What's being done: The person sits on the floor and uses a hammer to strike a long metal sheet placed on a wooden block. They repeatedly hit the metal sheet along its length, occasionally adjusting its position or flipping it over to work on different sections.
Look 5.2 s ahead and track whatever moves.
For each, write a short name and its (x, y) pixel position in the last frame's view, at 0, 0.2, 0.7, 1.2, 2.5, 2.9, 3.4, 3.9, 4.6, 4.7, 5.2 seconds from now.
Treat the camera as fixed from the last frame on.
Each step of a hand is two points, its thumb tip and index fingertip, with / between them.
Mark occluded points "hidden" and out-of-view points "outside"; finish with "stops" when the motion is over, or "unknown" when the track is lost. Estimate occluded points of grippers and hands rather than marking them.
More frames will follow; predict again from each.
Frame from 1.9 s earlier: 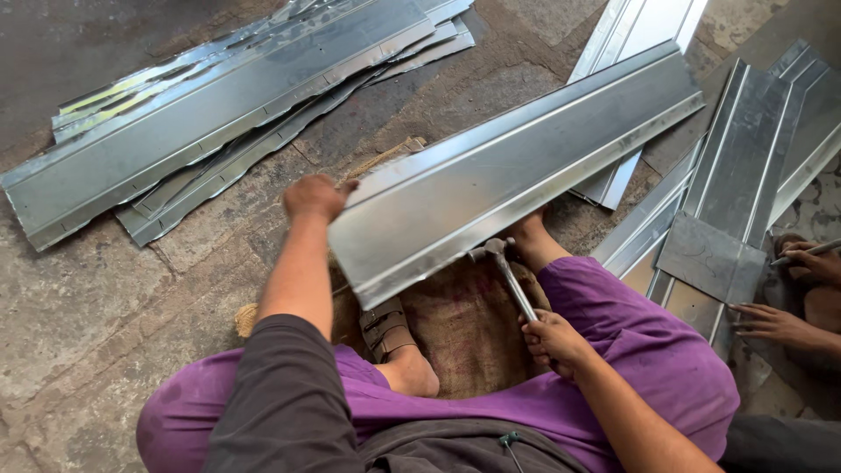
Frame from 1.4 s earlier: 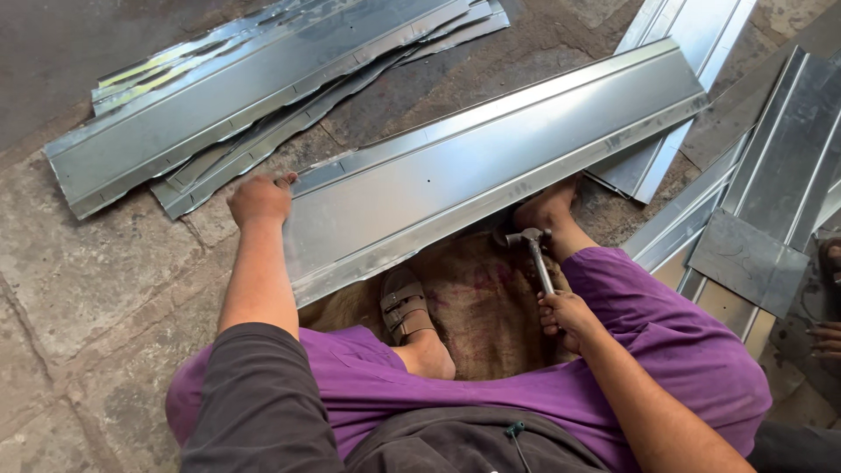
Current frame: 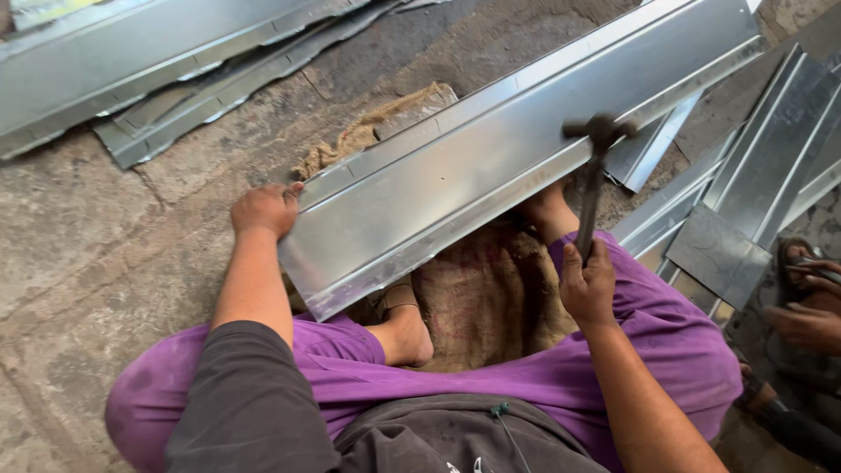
long galvanized metal sheet: (519, 138) (509, 145) (508, 139) (507, 136) (501, 151) (504, 154) (504, 156) (507, 161) (519, 152) (520, 152) (522, 141)
metal hammer: (590, 194) (702, 243) (521, 109) (471, 126) (489, 96) (636, 234) (696, 158) (614, 77) (488, 147) (457, 142) (463, 138)
right hand: (566, 241)/(573, 248) (601, 226)/(617, 220) (510, 171)/(512, 167) (481, 177)/(488, 163) (491, 166)/(497, 156) (499, 174)/(504, 160) (593, 170)/(574, 165) (558, 143)/(551, 155) (477, 174)/(484, 169) (469, 179)/(479, 175) (474, 175)/(485, 166)

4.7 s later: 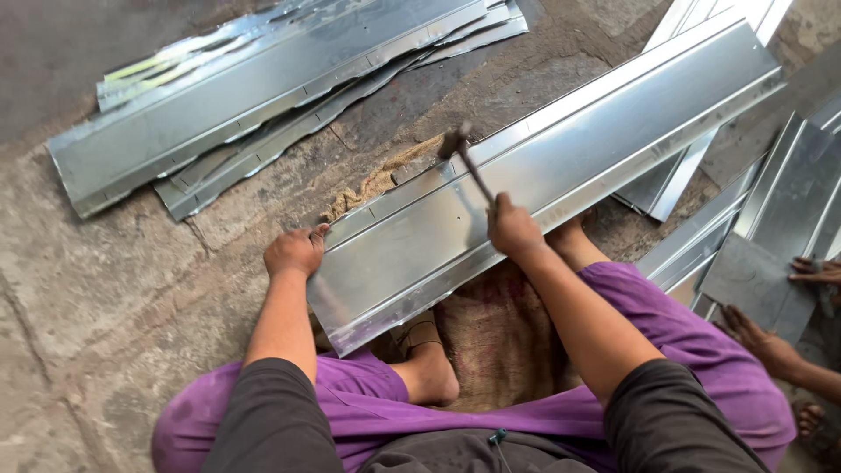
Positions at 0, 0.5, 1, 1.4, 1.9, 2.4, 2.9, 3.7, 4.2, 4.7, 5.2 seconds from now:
long galvanized metal sheet: (539, 179) (540, 168) (529, 161) (533, 160) (517, 167) (512, 162) (516, 146) (493, 151) (495, 141) stops
metal hammer: (476, 175) (481, 171) (488, 144) (478, 175) (562, 266) (555, 250) (556, 240) (492, 237) (778, 219) (502, 235) (708, 305)
left hand: (326, 226)/(313, 239) (320, 225)/(307, 235) (312, 226)/(300, 233) (304, 217)/(288, 231) (298, 206)/(277, 225) (292, 194)/(266, 211) (291, 198)/(268, 213) (424, 276)/(417, 224) (406, 254)/(416, 214) stops
right hand: (490, 209)/(499, 204) (494, 204)/(504, 195) (496, 184)/(507, 177) (495, 209)/(502, 201) (561, 305)/(570, 294) (560, 285)/(569, 275) (563, 277)/(572, 265) (502, 277)/(513, 256) (638, 253)/(638, 251) (534, 246)/(536, 249) (590, 256)/(577, 229)

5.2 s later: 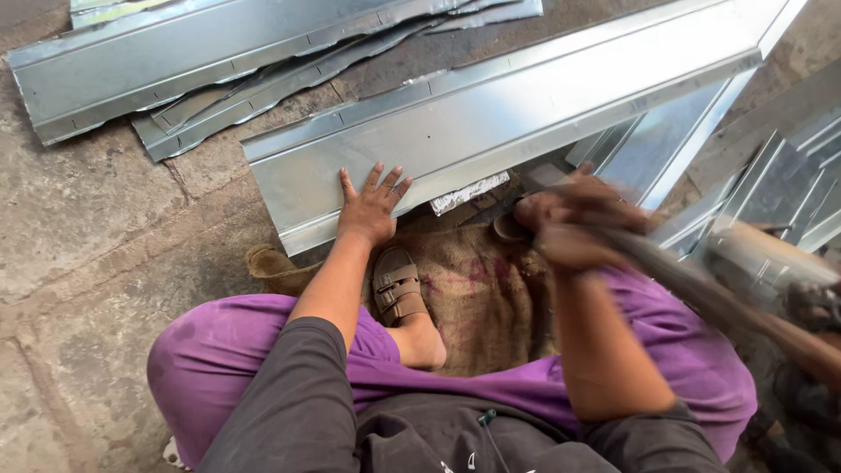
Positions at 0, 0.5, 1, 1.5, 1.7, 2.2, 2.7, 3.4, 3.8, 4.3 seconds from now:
long galvanized metal sheet: (499, 113) (506, 113) (498, 120) (487, 114) (486, 115) (479, 116) (479, 124) (502, 117) (508, 114) (507, 111)
metal hammer: (683, 279) (713, 244) (668, 164) (553, 160) (675, 267) (668, 205) (551, 179) (591, 248) (554, 196) (536, 206)
left hand: (391, 218)/(409, 179) (393, 218)/(409, 177) (387, 222)/(405, 180) (381, 220)/(399, 175) (377, 220)/(396, 175) (370, 221)/(389, 173) (371, 219)/(392, 173) (379, 226)/(392, 180) stops
right hand: (578, 225)/(567, 200) (618, 206)/(589, 207) (617, 192)/(596, 190) (552, 200)/(539, 202) (610, 217)/(589, 212) (625, 207)/(590, 209) (556, 205)/(530, 215) (552, 227)/(533, 223) (539, 219)/(526, 210) (536, 228)/(515, 230)

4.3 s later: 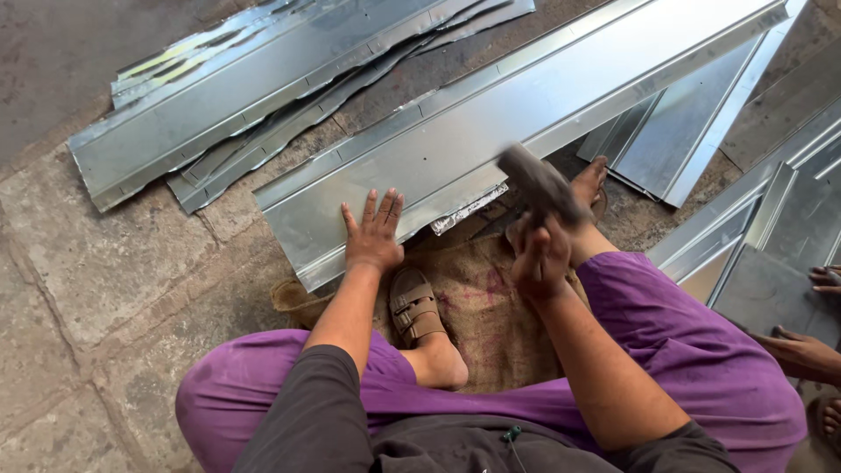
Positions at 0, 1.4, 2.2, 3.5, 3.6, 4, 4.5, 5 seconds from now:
long galvanized metal sheet: (506, 116) (516, 119) (447, 147) (443, 154) (444, 158) (443, 153) stops
metal hammer: (541, 210) (502, 217) (532, 206) (508, 194) (557, 157) (486, 223) (528, 242) (669, 283)
left hand: (395, 246)/(400, 197) (390, 235)/(403, 203) (273, 284)/(303, 231) (398, 228)/(418, 202) (397, 228)/(417, 203) stops
right hand: (542, 233)/(523, 236) (509, 227)/(512, 239) (537, 217)/(537, 232) (521, 209)/(521, 220) (576, 190)/(560, 211) (498, 234)/(499, 241) (496, 238)/(492, 238) (606, 245)/(576, 235)

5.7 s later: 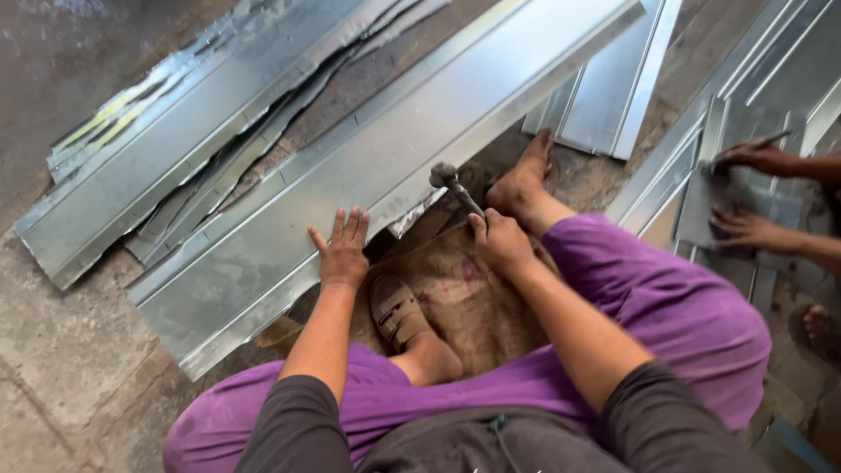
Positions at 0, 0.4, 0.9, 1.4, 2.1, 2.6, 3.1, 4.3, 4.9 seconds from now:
long galvanized metal sheet: (392, 150) (390, 156) (390, 165) (389, 167) (388, 164) (381, 176) (384, 166) (385, 181) (381, 183)
metal hammer: (465, 198) (546, 224) (549, 228) (469, 225) (462, 228) (478, 231) (456, 211) (532, 168) (507, 182)
left hand: (350, 247)/(366, 214) (349, 251)/(364, 218) (352, 248)/(368, 217) (357, 247)/(372, 216) (360, 247)/(371, 215) (357, 246)/(369, 214) (354, 247)/(365, 214) (334, 284)/(319, 239) (350, 252)/(356, 262)
right hand: (471, 204)/(478, 212) (503, 217)/(488, 213) (490, 215)/(484, 218) (459, 238)/(472, 239) (454, 246)/(459, 240) (453, 239)/(458, 239) (464, 226)/(476, 231) (531, 181)/(537, 194) (509, 201)/(521, 208)

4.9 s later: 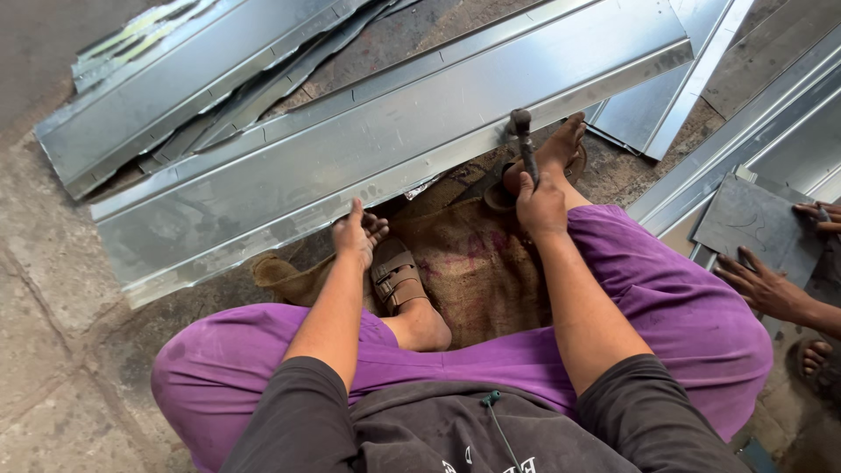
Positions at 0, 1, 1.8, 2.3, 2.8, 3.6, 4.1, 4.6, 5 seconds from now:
long galvanized metal sheet: (399, 135) (343, 154) (341, 158) (346, 159) (342, 153) (347, 153) (348, 153) (340, 156) (339, 151)
metal hammer: (527, 152) (487, 161) (488, 159) (491, 166) (642, 114) (552, 215) (674, 227) (687, 186) (498, 144)
left hand: (358, 200)/(361, 212) (309, 220)/(312, 219) (396, 168)/(388, 159) (383, 183)/(427, 129) (380, 183)/(424, 128) (392, 190)/(428, 127) (390, 191)/(429, 129) (385, 186)/(423, 127) (385, 191)/(422, 125)
right hand: (525, 172)/(536, 182) (488, 184)/(503, 188) (488, 181)/(503, 187) (487, 183)/(499, 189) (540, 175)/(554, 180) (487, 198)/(480, 198) (622, 224)/(597, 194) (637, 201)/(593, 189) (504, 177)/(498, 195)

